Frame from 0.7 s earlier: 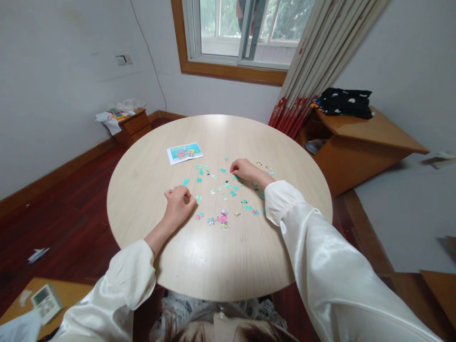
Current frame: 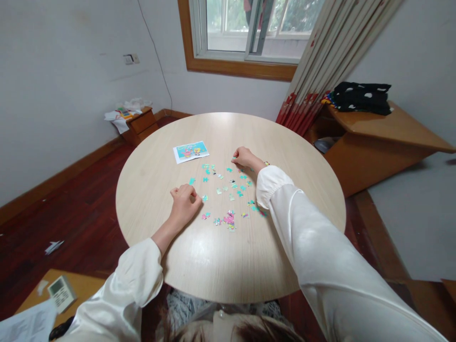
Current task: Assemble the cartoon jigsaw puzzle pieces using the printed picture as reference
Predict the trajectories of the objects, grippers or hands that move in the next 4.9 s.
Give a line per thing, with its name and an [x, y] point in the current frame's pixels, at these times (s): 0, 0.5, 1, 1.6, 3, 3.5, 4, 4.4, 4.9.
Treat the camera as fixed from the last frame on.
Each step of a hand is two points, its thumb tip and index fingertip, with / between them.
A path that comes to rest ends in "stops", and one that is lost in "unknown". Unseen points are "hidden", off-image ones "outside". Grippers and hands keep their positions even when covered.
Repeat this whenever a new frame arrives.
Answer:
turquoise puzzle piece with pink tip: [232, 161] [246, 208] [248, 230] [248, 230] [248, 230] [248, 230] hidden hidden hidden
turquoise patterned puzzle piece: hidden [244, 167] [244, 167] [241, 166] [240, 223] [240, 221] [240, 224] [239, 222] [238, 221]
left hand: [196, 197]/[194, 199] [200, 198]/[199, 201] [201, 199]/[200, 203] [200, 199]/[198, 202] [216, 225]/[217, 220] [213, 223]/[215, 221] [226, 240]/[234, 226] stops
right hand: [233, 162]/[233, 160] [243, 207]/[244, 206] [247, 212]/[251, 216] [242, 171]/[240, 169] [243, 218]/[237, 224] [247, 217]/[240, 216] [244, 228]/[235, 226] stops

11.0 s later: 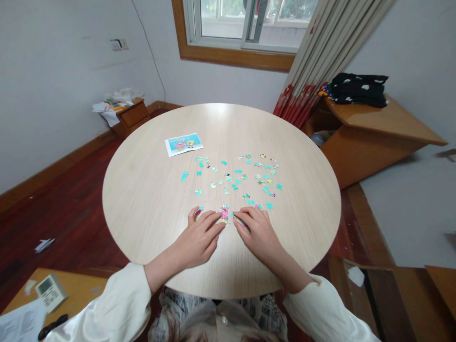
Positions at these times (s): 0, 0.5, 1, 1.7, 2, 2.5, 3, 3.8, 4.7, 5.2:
left hand: [216, 234]/[226, 226] [216, 234]/[228, 227] [217, 234]/[227, 227] [217, 234]/[228, 227] [216, 234]/[228, 226] [216, 235]/[230, 224] [216, 235]/[230, 223] [216, 235]/[229, 222] [215, 231]/[228, 222] [205, 223]/[215, 222]
right hand: [236, 220]/[232, 215] [235, 218]/[233, 214] [235, 219]/[233, 214] [234, 219]/[232, 214] [238, 217]/[233, 213] [238, 218]/[233, 211] [235, 219]/[231, 212] [235, 220]/[231, 212] [237, 218]/[234, 213] [254, 215]/[247, 215]

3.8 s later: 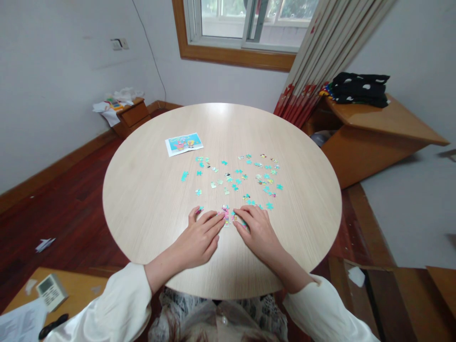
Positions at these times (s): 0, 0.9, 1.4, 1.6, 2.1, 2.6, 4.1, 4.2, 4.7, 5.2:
printed cartoon reference picture: [185, 144] [185, 144] [185, 144] [185, 144] [185, 144] [185, 144] [164, 155] [153, 165] [160, 193] [161, 198]
left hand: [217, 235]/[230, 222] [215, 232]/[228, 222] [205, 223]/[216, 222] [198, 218]/[205, 220] [193, 214]/[197, 213] [195, 213]/[198, 214] [157, 172]/[157, 163] [147, 183]/[147, 173] [153, 216]/[155, 202] [175, 223]/[176, 208]
right hand: [235, 220]/[231, 213] [238, 218]/[234, 213] [255, 215]/[248, 215] [253, 221]/[247, 221] [256, 220]/[248, 220] [276, 215]/[267, 213] [260, 213]/[257, 209] [260, 213]/[257, 210] [260, 214]/[258, 213] [261, 210]/[257, 212]

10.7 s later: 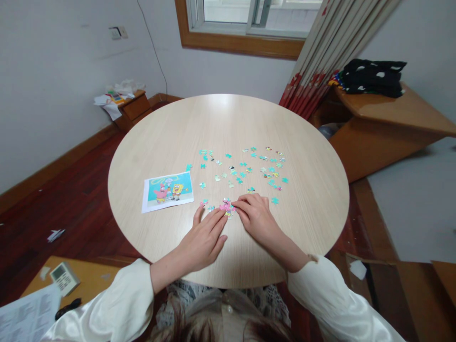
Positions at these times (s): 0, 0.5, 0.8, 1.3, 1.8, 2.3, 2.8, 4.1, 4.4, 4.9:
white, blue and pink puzzle piece: [211, 208] [211, 208] [211, 208] [211, 208] [212, 209] [210, 217] [220, 207] [221, 200] stops
left hand: [225, 235]/[230, 219] [224, 235]/[231, 219] [224, 235]/[233, 219] [223, 234]/[231, 223] [217, 227]/[222, 217] [209, 220]/[213, 220] [221, 204]/[218, 215] [219, 200]/[217, 205] stops
right hand: [235, 208]/[228, 205] [236, 208]/[230, 204] [234, 209]/[231, 205] [234, 208]/[232, 207] [233, 207]/[233, 208] [235, 203]/[234, 205] [226, 213]/[223, 210] unknown

